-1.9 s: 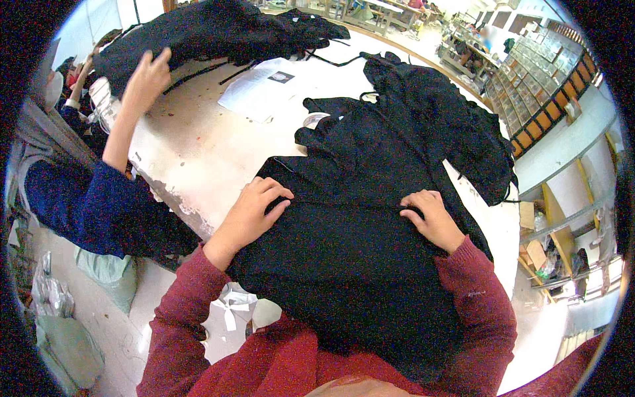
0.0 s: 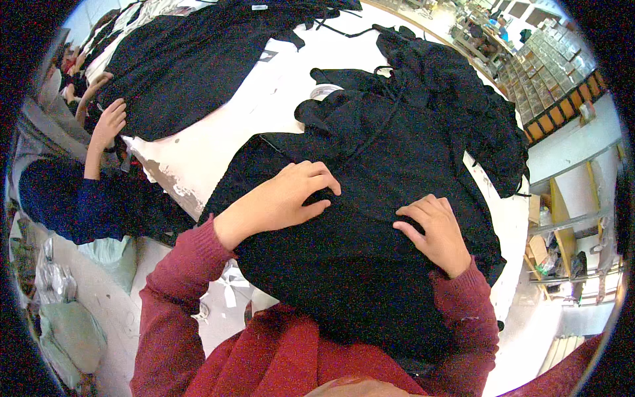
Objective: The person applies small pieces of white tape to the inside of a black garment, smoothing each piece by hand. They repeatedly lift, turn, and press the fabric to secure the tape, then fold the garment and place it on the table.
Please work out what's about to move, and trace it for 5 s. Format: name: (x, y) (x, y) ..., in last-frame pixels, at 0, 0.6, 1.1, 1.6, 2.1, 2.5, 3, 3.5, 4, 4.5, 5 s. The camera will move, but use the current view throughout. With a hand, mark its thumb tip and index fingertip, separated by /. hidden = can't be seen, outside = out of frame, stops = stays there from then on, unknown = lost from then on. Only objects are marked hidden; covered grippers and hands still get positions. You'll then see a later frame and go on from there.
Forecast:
black garment: (362, 228) (365, 217) (365, 214) (377, 217) (418, 241) (419, 246) (410, 246) (410, 248) (409, 256) (407, 246) (384, 248)
left hand: (321, 202)/(330, 193) (328, 183)/(328, 179) (307, 199)/(311, 193) (289, 172)/(295, 169) (410, 269)/(424, 244) (401, 225)/(411, 230) (405, 215)/(407, 212) (424, 260)/(437, 246) (420, 247)/(414, 246) (354, 208)/(366, 199) (290, 228)/(293, 209)
right hand: (403, 225)/(407, 216) (406, 206)/(404, 206) (411, 230)/(413, 224) (451, 238)/(451, 222) (436, 265)/(441, 248) (459, 276)/(466, 264) (460, 271)/(462, 261) (442, 281)/(446, 271) (449, 280)/(462, 251) (528, 258)/(529, 252) (460, 250)/(461, 233)

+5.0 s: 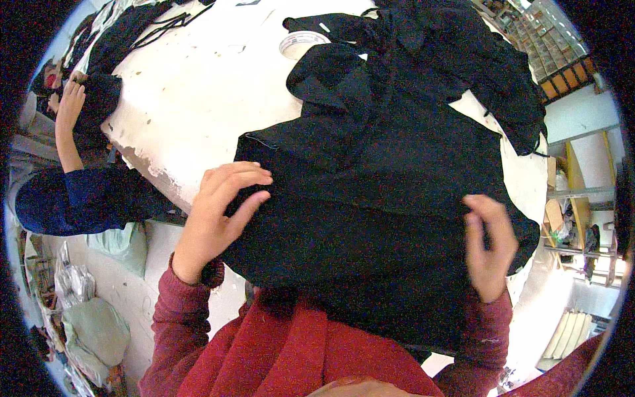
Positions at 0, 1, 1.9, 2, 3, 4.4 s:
black garment: (377, 218) (348, 202) (420, 287) (415, 298) (452, 140) (460, 196)
left hand: (264, 201)/(264, 179) (266, 227)/(240, 152) (312, 308)/(313, 278) (309, 316)/(312, 284) outside (459, 247)/(465, 242)
right hand: (472, 220)/(473, 200) (418, 241)/(416, 218) (362, 256)/(346, 214) (341, 265)/(311, 237) (343, 275)/(371, 245) (478, 260)/(483, 255)

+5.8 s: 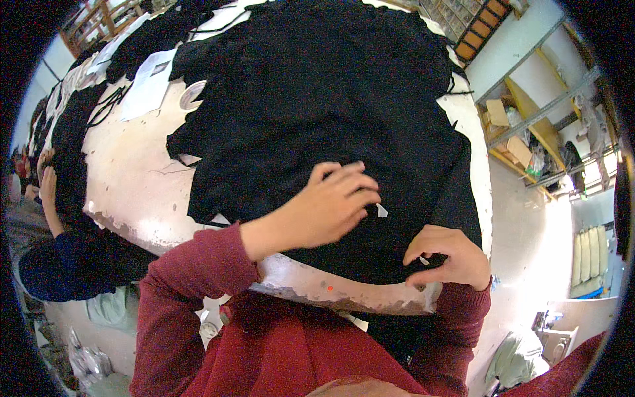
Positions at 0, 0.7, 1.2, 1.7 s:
black garment: (327, 154) (313, 173) (322, 172) (320, 179)
small piece of white tape: (382, 210) (394, 234) stops
left hand: (361, 215)/(377, 198) (223, 249)/(224, 234) (175, 307)/(209, 261) (144, 395)/outside
right hand: (411, 274)/(408, 260) (420, 277)/(420, 268) (414, 254)/(418, 245) (418, 269)/(426, 259)

